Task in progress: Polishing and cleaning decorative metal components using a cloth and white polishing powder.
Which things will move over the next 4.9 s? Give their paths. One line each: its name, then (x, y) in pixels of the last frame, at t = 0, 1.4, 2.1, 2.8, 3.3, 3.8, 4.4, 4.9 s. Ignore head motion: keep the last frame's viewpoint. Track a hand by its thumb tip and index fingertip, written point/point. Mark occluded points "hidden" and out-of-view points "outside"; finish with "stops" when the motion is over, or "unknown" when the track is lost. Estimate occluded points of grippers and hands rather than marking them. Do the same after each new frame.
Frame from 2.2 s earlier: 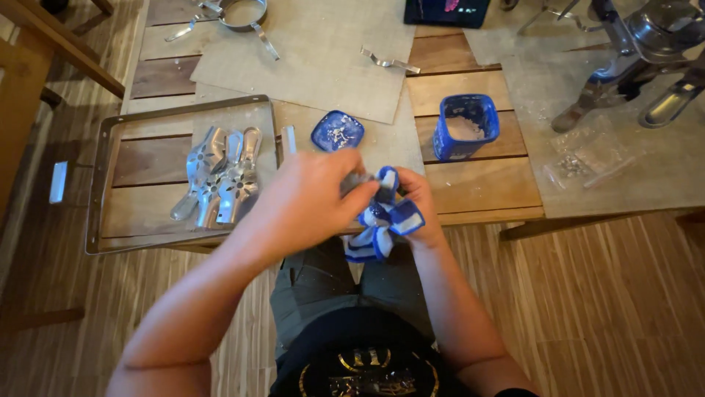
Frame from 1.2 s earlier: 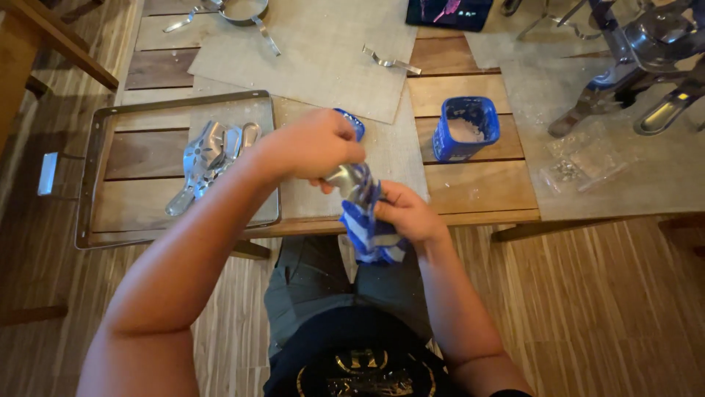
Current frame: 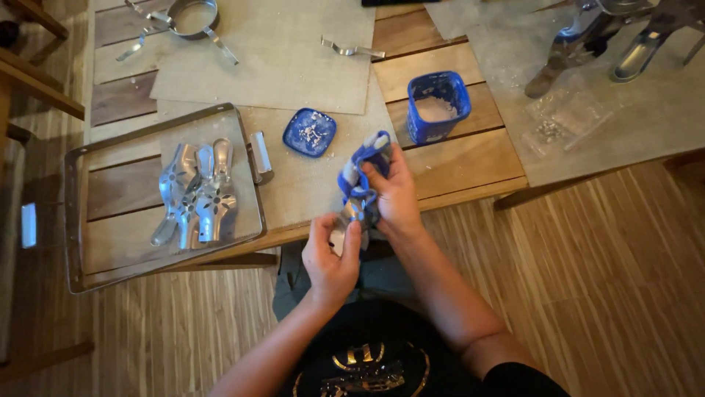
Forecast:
blue and grey striped cloth: (363, 174) (347, 187) (330, 195) (347, 209) (346, 213) (342, 226) (355, 253) (346, 249)
shiny metal leg with flower cutout: (352, 212) (350, 223) (346, 217) (352, 199) (352, 190) (322, 210) (313, 231) (315, 222)
left hand: (355, 225)/(342, 218) (343, 237)/(347, 238) (337, 239)/(337, 241) (343, 237)/(340, 232) (337, 240)/(335, 237) (327, 221)/(317, 200) (277, 177)/(275, 178) (304, 190)/(296, 193)
right hand: (363, 163)/(369, 149) (357, 180)/(355, 169) (352, 173)/(341, 178) (351, 188)/(350, 186) (353, 206)/(348, 192) (336, 217)/(330, 222) (348, 261)/(331, 244) (334, 240)/(330, 247)

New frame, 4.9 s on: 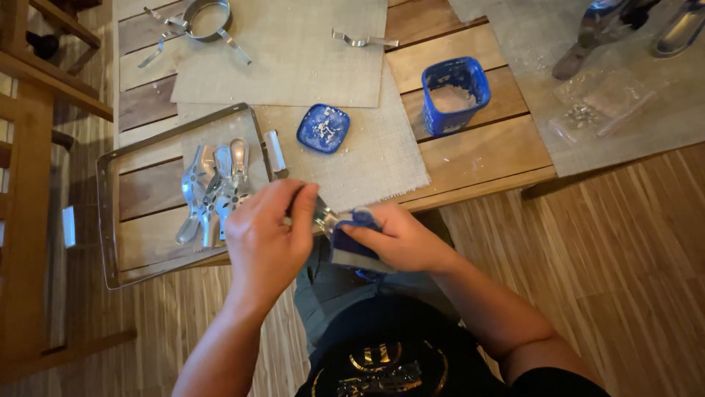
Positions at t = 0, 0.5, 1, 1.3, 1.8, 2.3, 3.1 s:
blue and grey striped cloth: (358, 243) (368, 255) (395, 211) (367, 202) (359, 195) (357, 177) (374, 186)
shiny metal leg with flower cutout: (324, 217) (325, 228) (333, 229) (353, 239) (348, 176) (349, 193) (357, 201)
left hand: (309, 186)/(301, 190) (278, 187)/(278, 189) (287, 239)/(289, 238) (342, 263)/(350, 256) (346, 231)/(348, 228) (362, 235)/(365, 236) (363, 236)/(365, 236)
right hand: (345, 234)/(341, 241) (359, 261)/(353, 264) (385, 197)/(384, 198) (361, 192)/(371, 192) (346, 210)/(345, 197) (381, 162)/(360, 161) (398, 147)/(374, 159)

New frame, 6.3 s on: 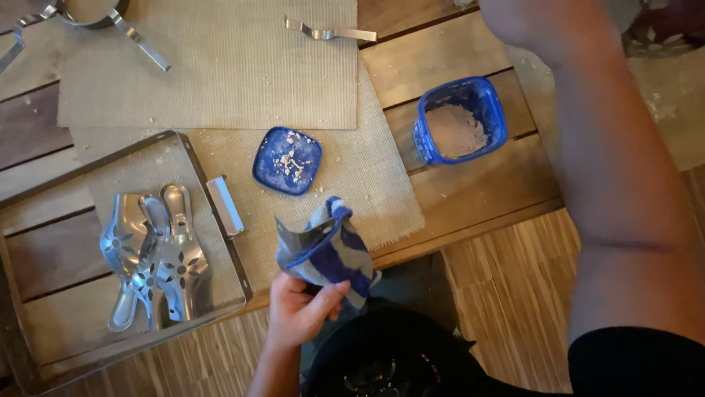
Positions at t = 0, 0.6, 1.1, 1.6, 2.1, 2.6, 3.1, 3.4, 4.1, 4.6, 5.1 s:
blue and grey striped cloth: (331, 254) (331, 269) (337, 301) (359, 306) (353, 306) (345, 338) (347, 341) (360, 334) (370, 298) (371, 284) (383, 341)
shiny metal leg with flower cutout: (300, 243) (302, 253) (318, 288) (327, 304) (270, 329) (245, 366) (252, 356) (262, 350) (331, 307) (329, 312) (329, 386)
left hand: (342, 287)/(337, 279) (346, 298)/(340, 293) (354, 322)/(349, 319) (343, 349)/(326, 319) (274, 372)/(283, 340) (304, 394)/(298, 393) (296, 386)/(293, 387) (310, 385)/(308, 385) (323, 366)/(333, 355) (339, 355)/(344, 353) outside

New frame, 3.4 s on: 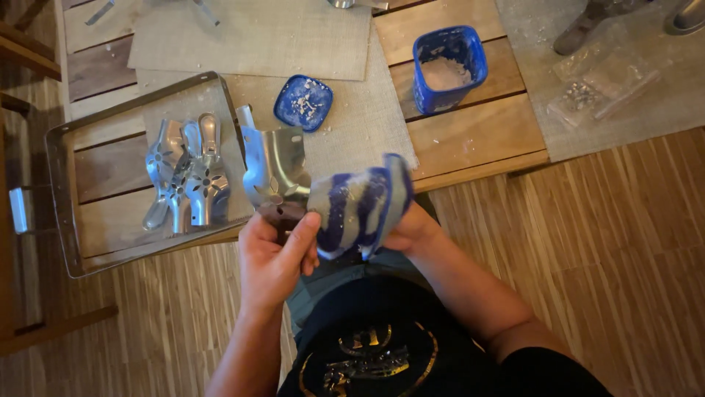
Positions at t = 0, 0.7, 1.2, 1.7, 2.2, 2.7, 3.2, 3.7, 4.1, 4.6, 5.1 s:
blue and grey striped cloth: (359, 210) (372, 188) (374, 185) (378, 200) (354, 254) (346, 249) (526, 175) (653, 227) (551, 215) (390, 242) (358, 237)
shiny metal leg with flower cutout: (275, 176) (336, 180) (335, 197) (327, 230) (315, 284) (312, 263) (404, 165) (430, 175) (456, 186) (330, 242) (315, 227)
left hand: (311, 216)/(309, 223) (324, 217)/(334, 217) (339, 224)/(344, 228) (309, 253)/(297, 260) (294, 290)/(282, 288) (295, 273)/(265, 277) (276, 197)/(269, 130) (400, 220)/(397, 216) (410, 241)/(405, 225) (310, 224)/(307, 217) (311, 205)/(303, 201)
right hand: (367, 178)/(338, 192) (384, 168)/(357, 171) (359, 179)/(360, 166) (353, 209)/(358, 204) (342, 281)/(324, 276) (340, 286)/(312, 263) (607, 143)/(581, 138) (574, 219)/(548, 221) (476, 203)/(464, 209) (367, 247)/(370, 244) (356, 242)/(341, 231)

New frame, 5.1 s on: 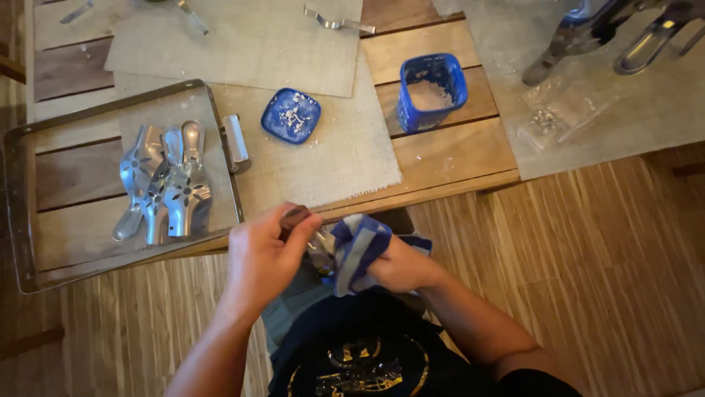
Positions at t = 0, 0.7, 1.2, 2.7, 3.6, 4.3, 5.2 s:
blue and grey striped cloth: (357, 254) (360, 245) (379, 268) (363, 216) (382, 226) (363, 243) (361, 305)
shiny metal leg with flower cutout: (317, 243) (319, 240) (324, 246) (362, 186) (339, 261) (338, 275) (335, 289)
left hand: (318, 220)/(309, 217) (312, 233)/(313, 229) (290, 220)/(297, 225) (344, 260)/(340, 234) (318, 284)/(305, 285) (312, 291)/(302, 293) (318, 303)/(309, 299)
right hand: (355, 259)/(340, 248) (359, 246)/(368, 245) (384, 275)/(377, 267) (356, 225)/(359, 185) (374, 215)/(369, 223) (357, 248)/(348, 254) (366, 300)/(369, 291)

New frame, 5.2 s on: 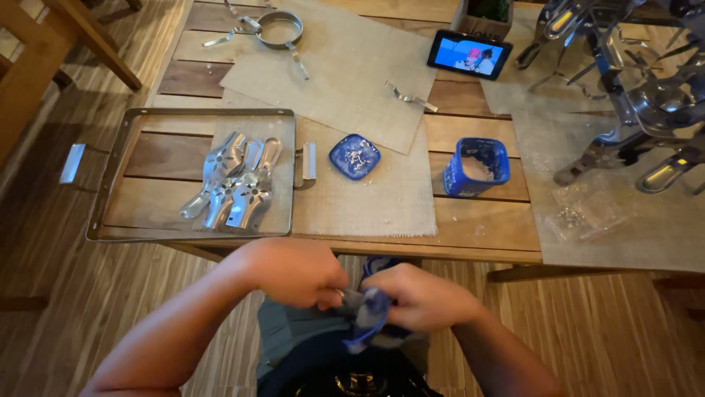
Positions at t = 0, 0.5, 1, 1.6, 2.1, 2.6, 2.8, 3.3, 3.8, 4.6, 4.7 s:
blue and grey striped cloth: (370, 320) (362, 313) (356, 311) (412, 252) (383, 225) (378, 228) (406, 202) (392, 242) (373, 243) (380, 248) (391, 247)
shiny metal leg with flower cutout: (350, 299) (347, 292) (339, 291) (349, 212) (389, 206) (387, 203) (393, 229) (357, 206) (318, 205) (487, 248) (481, 258)
left hand: (334, 306)/(324, 303) (328, 302)/(316, 295) (323, 292)/(308, 295) (319, 238)/(323, 252) (363, 251)/(361, 253) (368, 246)/(368, 246) (379, 267)/(378, 270) (352, 241)/(360, 243) (352, 247)/(342, 244) (466, 298)/(449, 284) (455, 301)/(443, 286)
right hand: (376, 316)/(380, 308) (372, 308)/(365, 300) (369, 301)/(371, 296) (428, 242)/(419, 237) (373, 218)/(407, 180) (382, 222)/(410, 188) (422, 188)/(439, 157) (401, 221)/(370, 219) (362, 259)/(355, 222) (398, 240)/(419, 217) (405, 238)/(422, 215)

